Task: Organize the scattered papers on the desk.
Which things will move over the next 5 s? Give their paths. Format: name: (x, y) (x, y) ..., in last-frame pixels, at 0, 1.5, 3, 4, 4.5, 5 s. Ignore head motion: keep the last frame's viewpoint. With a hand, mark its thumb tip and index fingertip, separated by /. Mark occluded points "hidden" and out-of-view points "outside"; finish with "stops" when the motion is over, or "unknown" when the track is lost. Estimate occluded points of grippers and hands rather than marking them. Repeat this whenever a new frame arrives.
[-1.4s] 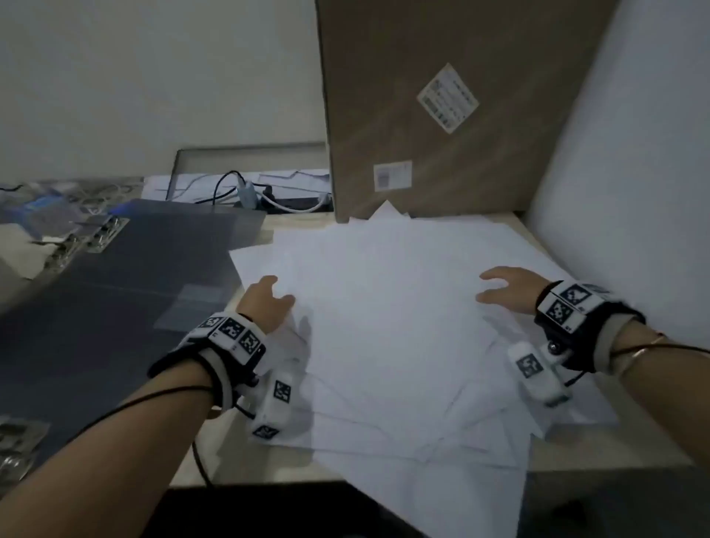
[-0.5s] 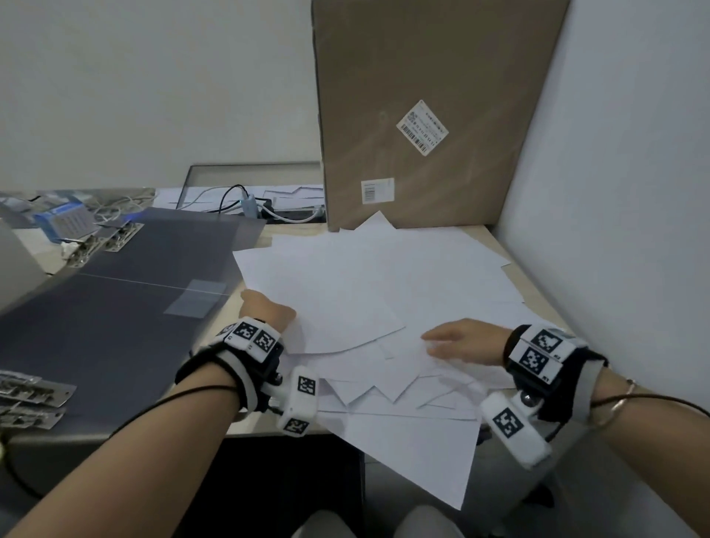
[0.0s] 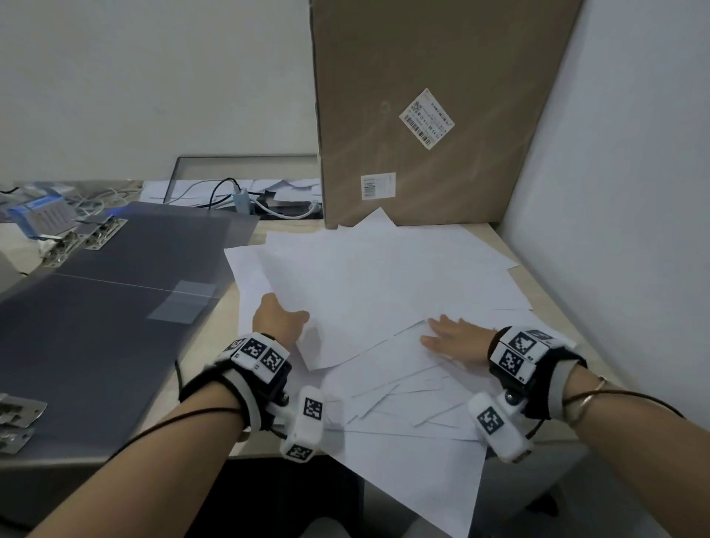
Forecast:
stack of white paper sheets: (361, 300) (346, 307) (329, 290) (322, 316) (340, 312) (322, 289)
left hand: (302, 317)/(283, 309) (302, 349)/(297, 338) (272, 339)/(273, 339) (300, 353)/(293, 355) (323, 353)/(324, 363) (289, 339)/(275, 337)
right hand: (423, 339)/(431, 323) (417, 361)/(432, 328) (468, 321)/(489, 308) (516, 305)/(513, 284) (371, 365)/(373, 397) (442, 341)/(457, 338)

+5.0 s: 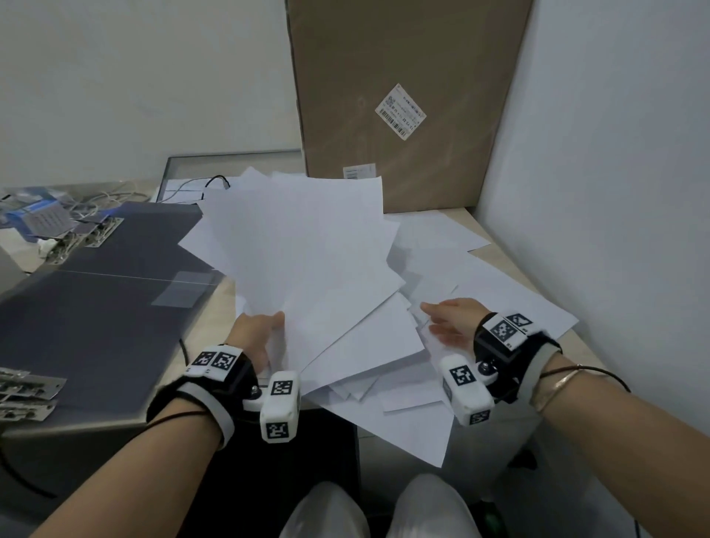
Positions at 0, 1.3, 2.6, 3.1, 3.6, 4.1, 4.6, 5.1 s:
stack of white paper sheets: (311, 272) (362, 287) (379, 290) (338, 287) (341, 287) (360, 305) (372, 305) (401, 333)
left hand: (282, 316)/(270, 317) (236, 277)/(237, 282) (311, 304)/(324, 312) (306, 343)/(300, 337) (318, 339)/(309, 338) (330, 347)/(322, 357) (326, 352)/(324, 355) (355, 352)/(346, 355)
right hand: (419, 308)/(435, 308) (422, 309)/(436, 298) (430, 319)/(441, 307) (464, 324)/(469, 313) (546, 377)/(578, 368) (517, 369)/(550, 369) (543, 354)/(522, 344) (474, 349)/(469, 349)

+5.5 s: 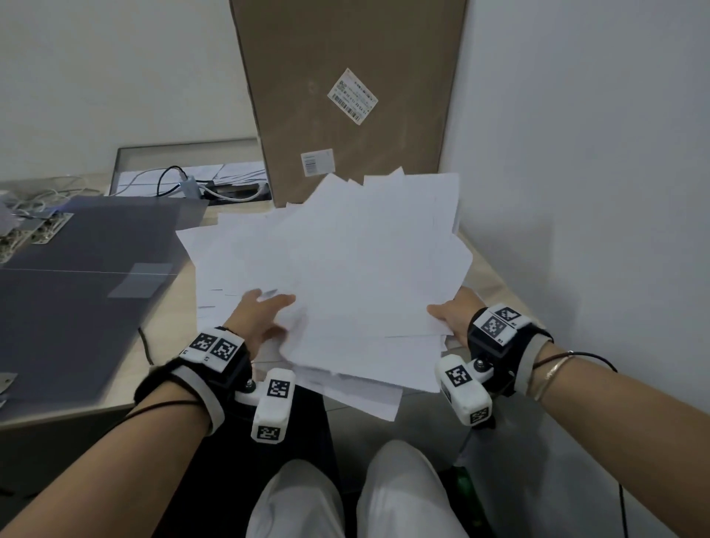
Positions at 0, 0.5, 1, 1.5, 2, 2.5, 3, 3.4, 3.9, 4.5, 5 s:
stack of white paper sheets: (372, 277) (360, 245) (359, 272) (337, 287) (338, 280) (325, 260) (350, 279) (333, 287) (318, 190) (308, 200) (304, 179)
left hand: (293, 296)/(272, 292) (315, 260)/(290, 265) (320, 263)/(308, 264) (290, 264)/(278, 271) (269, 284)/(258, 285) (239, 289)/(229, 288) (260, 264)/(261, 289) (294, 285)/(290, 282) (272, 205)/(270, 198) (269, 199)/(266, 194) (269, 193)/(267, 185)
right hand: (426, 312)/(429, 303) (417, 290)/(413, 279) (401, 295)/(394, 282) (408, 290)/(407, 284) (439, 265)/(439, 257) (493, 217)/(497, 212) (427, 252)/(424, 242) (385, 271)/(385, 264) (384, 206)/(398, 201) (387, 203)/(382, 211) (375, 183)/(375, 169)

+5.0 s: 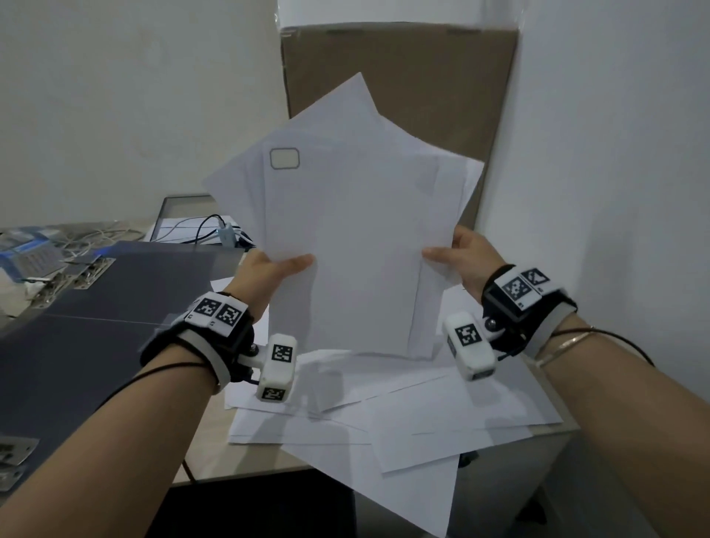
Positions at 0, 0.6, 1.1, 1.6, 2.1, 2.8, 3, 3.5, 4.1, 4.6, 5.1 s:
stack of white paper sheets: (349, 244) (351, 259) (342, 264) (341, 264) (338, 268) (352, 282) (345, 289) (329, 295) (439, 297) (511, 340) (508, 343)
left hand: (313, 259)/(311, 248) (313, 234)/(307, 218) (311, 264)/(306, 259) (321, 305)/(315, 293) (319, 309)/(312, 305) (321, 322)/(317, 319) (317, 326)/(313, 320) (299, 333)/(296, 327) (403, 332)/(401, 328) (447, 373)/(447, 358) (421, 336)/(405, 325)
right hand: (422, 251)/(422, 236) (403, 236)/(426, 216) (388, 271)/(398, 263) (373, 302)/(381, 288) (378, 306)/(394, 281) (399, 311)/(400, 316) (455, 327)/(456, 323) (421, 366)/(429, 343) (502, 340)/(492, 330) (577, 369)/(572, 367) (489, 357)/(483, 340)

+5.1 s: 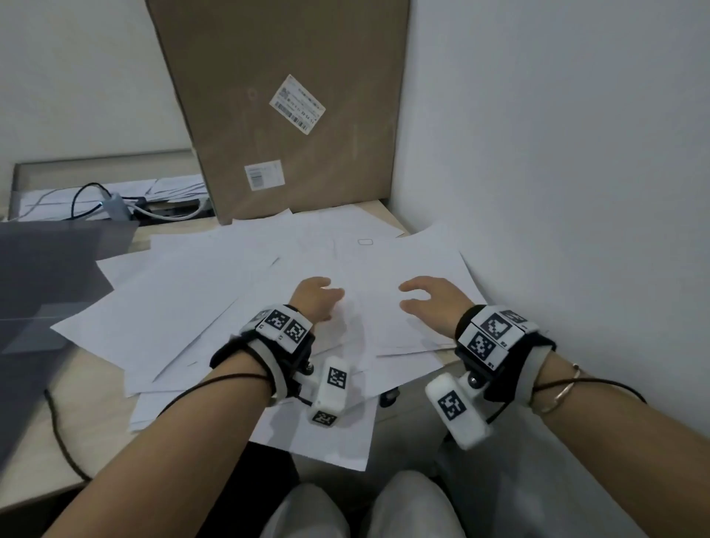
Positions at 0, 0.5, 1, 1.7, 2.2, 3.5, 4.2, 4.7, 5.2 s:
stack of white paper sheets: (211, 300) (211, 300) (201, 303) (215, 307) (218, 311) (175, 320) (189, 311) (201, 320) (194, 327)
left hand: (340, 291)/(326, 282) (204, 322)/(186, 324) (195, 325)/(164, 327) (199, 324)/(172, 332) (205, 335)/(191, 343) (156, 348)/(143, 339) (178, 336)/(177, 331) (192, 337)/(194, 329) (195, 341)/(194, 324)
right hand: (402, 300)/(398, 286) (292, 324)/(315, 304) (309, 317)/(321, 291) (304, 319)/(310, 291) (303, 325)/(300, 296) (288, 312)/(306, 293) (305, 313)/(307, 284) (302, 300)/(319, 296) (306, 311)/(311, 301)

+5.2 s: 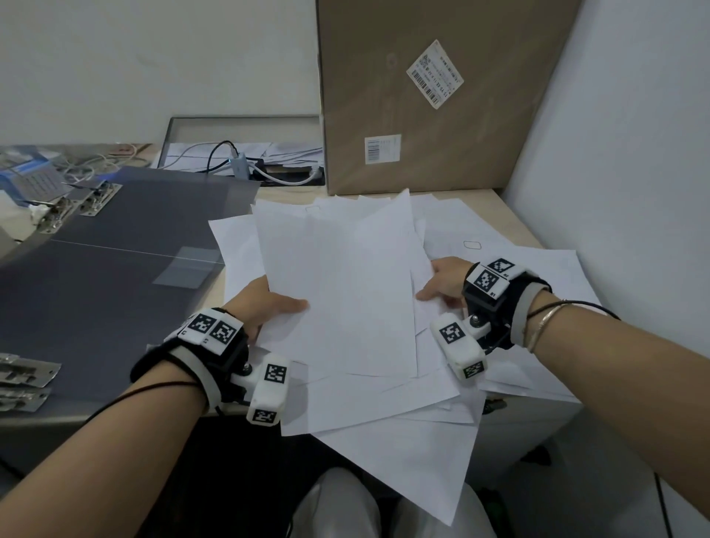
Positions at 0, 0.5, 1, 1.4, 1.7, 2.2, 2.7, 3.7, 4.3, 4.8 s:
stack of white paper sheets: (344, 300) (360, 245) (349, 312) (352, 316) (365, 273) (367, 160) (358, 241) (326, 271) (319, 282) (350, 294)
left hand: (313, 308)/(309, 290) (319, 263)/(291, 241) (297, 283)/(254, 267) (296, 266)/(280, 265) (305, 266)/(274, 254) (297, 209)/(290, 190) (315, 271)/(302, 260) (272, 292)/(268, 283) (274, 297)/(264, 291) (270, 263)/(311, 288)
right hand: (416, 298)/(419, 288) (433, 278)/(423, 258) (413, 255)/(408, 266) (388, 313)/(402, 316) (410, 276)/(423, 271) (414, 198)/(418, 186) (397, 243)/(403, 239) (447, 260)/(453, 246) (471, 199)/(477, 190) (401, 316)/(370, 319)

